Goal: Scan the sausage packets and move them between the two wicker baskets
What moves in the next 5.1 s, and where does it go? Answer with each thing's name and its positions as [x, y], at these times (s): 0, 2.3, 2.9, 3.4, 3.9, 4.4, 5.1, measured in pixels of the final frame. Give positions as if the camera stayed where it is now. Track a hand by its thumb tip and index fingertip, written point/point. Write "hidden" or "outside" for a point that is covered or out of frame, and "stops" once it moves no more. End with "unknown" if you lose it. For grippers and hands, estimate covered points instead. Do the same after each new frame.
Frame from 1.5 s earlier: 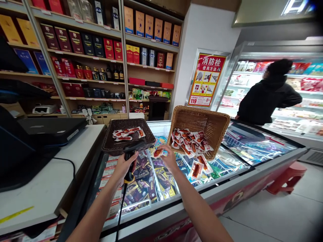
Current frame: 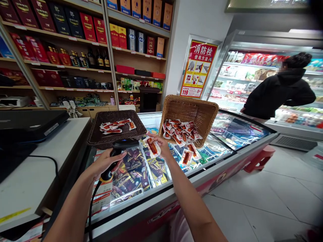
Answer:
black barcode scanner: [119, 152] [112, 145] [124, 147] [123, 147] [92, 145] [91, 146] [102, 143]
red sausage packet: [152, 147] [146, 130] [152, 134] [164, 140] [168, 147] stops
red sausage packet: hidden hidden hidden hidden hidden [114, 130] [148, 123]
left hand: [129, 156]/[119, 161] [124, 142]/[117, 151] [136, 149]/[127, 157] [135, 147]/[126, 154] [102, 138]/[99, 145] [100, 139]/[99, 147] [112, 138]/[108, 146]
right hand: [149, 145]/[151, 146] [148, 132]/[146, 130] [156, 138]/[155, 136] [167, 138]/[165, 136] [147, 132]/[145, 131] [111, 136]/[117, 130] [144, 126]/[150, 123]

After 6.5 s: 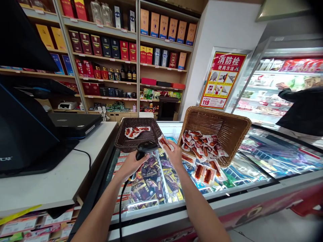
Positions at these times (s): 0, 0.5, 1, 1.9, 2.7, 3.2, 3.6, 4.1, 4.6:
black barcode scanner: [143, 152] [144, 152] [144, 152] [143, 150] [123, 148] [123, 148] [141, 149] [148, 153] [149, 153]
red sausage packet: [165, 143] [165, 145] [165, 146] [178, 160] [176, 157] hidden hidden hidden hidden
red sausage packet: hidden hidden hidden hidden hidden [146, 131] [169, 143] [172, 146] [173, 146]
left hand: [151, 156]/[142, 159] [152, 158]/[144, 161] [152, 157]/[146, 157] [151, 155]/[143, 158] [129, 145]/[128, 152] [131, 144]/[129, 151] [151, 151]/[143, 156] [158, 159]/[149, 161] [158, 158]/[150, 162]
right hand: [164, 144]/[164, 141] [164, 145]/[164, 142] [164, 145]/[164, 143] [177, 158]/[177, 155] [135, 132]/[139, 131] [146, 134]/[149, 133] [171, 145]/[171, 142] [175, 149]/[175, 147] [176, 148]/[177, 146]

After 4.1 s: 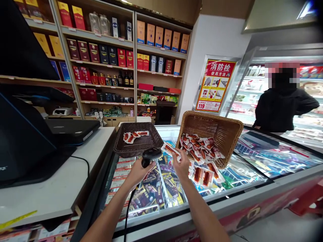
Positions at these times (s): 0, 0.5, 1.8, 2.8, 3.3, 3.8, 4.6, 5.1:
black barcode scanner: [148, 158] [148, 158] [149, 157] [145, 155] [151, 166] [151, 167] [147, 157] [151, 156]
red sausage packet: [171, 151] [172, 150] [175, 150] [181, 164] hidden hidden hidden hidden
red sausage packet: hidden hidden hidden hidden [134, 136] [138, 138] [176, 150] [178, 149]
left hand: [158, 163]/[149, 166] [158, 162]/[150, 167] [159, 162]/[150, 167] [154, 158]/[148, 163] [154, 170]/[152, 170] [155, 171]/[152, 171] [155, 159]/[149, 165] [160, 162]/[152, 168]
right hand: [174, 153]/[174, 151] [175, 152]/[175, 150] [176, 151]/[176, 149] [184, 158]/[184, 157] [133, 138]/[137, 135] [135, 138]/[139, 135] [177, 151]/[180, 147] [180, 151]/[183, 148]

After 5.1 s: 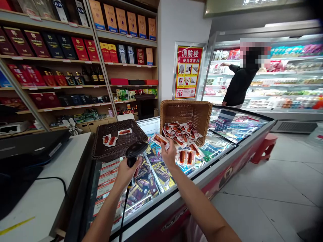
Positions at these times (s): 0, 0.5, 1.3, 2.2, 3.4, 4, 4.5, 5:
black barcode scanner: [133, 155] [135, 155] [135, 155] [111, 157] [101, 160] [111, 155] [130, 155] [131, 155]
red sausage packet: [160, 141] [161, 141] [159, 141] [165, 146] hidden hidden hidden hidden
red sausage packet: [112, 141] [112, 141] [112, 141] [112, 141] [117, 143] [147, 141] [157, 143] [160, 141]
left hand: [144, 157]/[137, 165] [145, 158]/[139, 164] [145, 158]/[139, 167] [121, 152]/[117, 158] [109, 152]/[107, 160] [121, 150]/[116, 158] [141, 157]/[133, 165] [143, 157]/[135, 167]
right hand: [162, 142]/[165, 138] [162, 143]/[164, 138] [162, 143]/[164, 139] [165, 144]/[163, 140] [115, 148]/[118, 142] [151, 143]/[152, 137] [158, 146]/[159, 139] [162, 144]/[162, 138]

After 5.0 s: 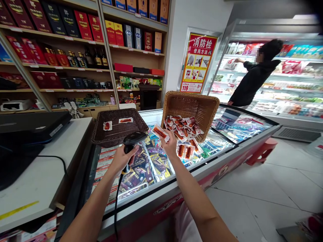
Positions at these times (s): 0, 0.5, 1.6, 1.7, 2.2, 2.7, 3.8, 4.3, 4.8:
black barcode scanner: [130, 143] [116, 141] [90, 150] [91, 149] [114, 139] [126, 143] [130, 143] [120, 141] [105, 143]
red sausage packet: [160, 132] [158, 142] [148, 143] hidden hidden hidden hidden hidden hidden
red sausage packet: [107, 126] [107, 126] [109, 127] [110, 124] [151, 134] [155, 133] [157, 133] [153, 140] [152, 151]
left hand: [141, 146]/[133, 155] [127, 139]/[121, 146] [97, 142]/[100, 149] [98, 141]/[100, 148] [126, 139]/[120, 146] [138, 144]/[130, 150] [140, 146]/[133, 156] [132, 140]/[125, 147] [114, 138]/[112, 145]
right hand: [161, 136]/[163, 130] [167, 139]/[166, 134] [109, 128]/[112, 124] [111, 127]/[114, 123] [151, 136]/[153, 132] [155, 136]/[158, 131] [157, 135]/[159, 130] [153, 142]/[153, 137] [127, 123]/[125, 123]

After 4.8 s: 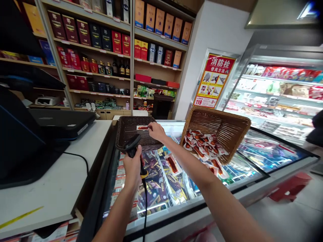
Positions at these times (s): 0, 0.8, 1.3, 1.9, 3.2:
black barcode scanner: [133, 149] [132, 149] [160, 155] [163, 155] [164, 156]
red sausage packet: [143, 127] [145, 126] [186, 150] [187, 147] [185, 150]
left hand: [142, 144]/[138, 152] [142, 146]/[139, 154] [171, 160]/[160, 162] [174, 161]/[163, 168] [175, 162]/[164, 166]
right hand: [149, 130]/[147, 129] [143, 128]/[144, 125] [186, 146]/[186, 146] [190, 145]/[191, 147] [184, 147]/[189, 148]

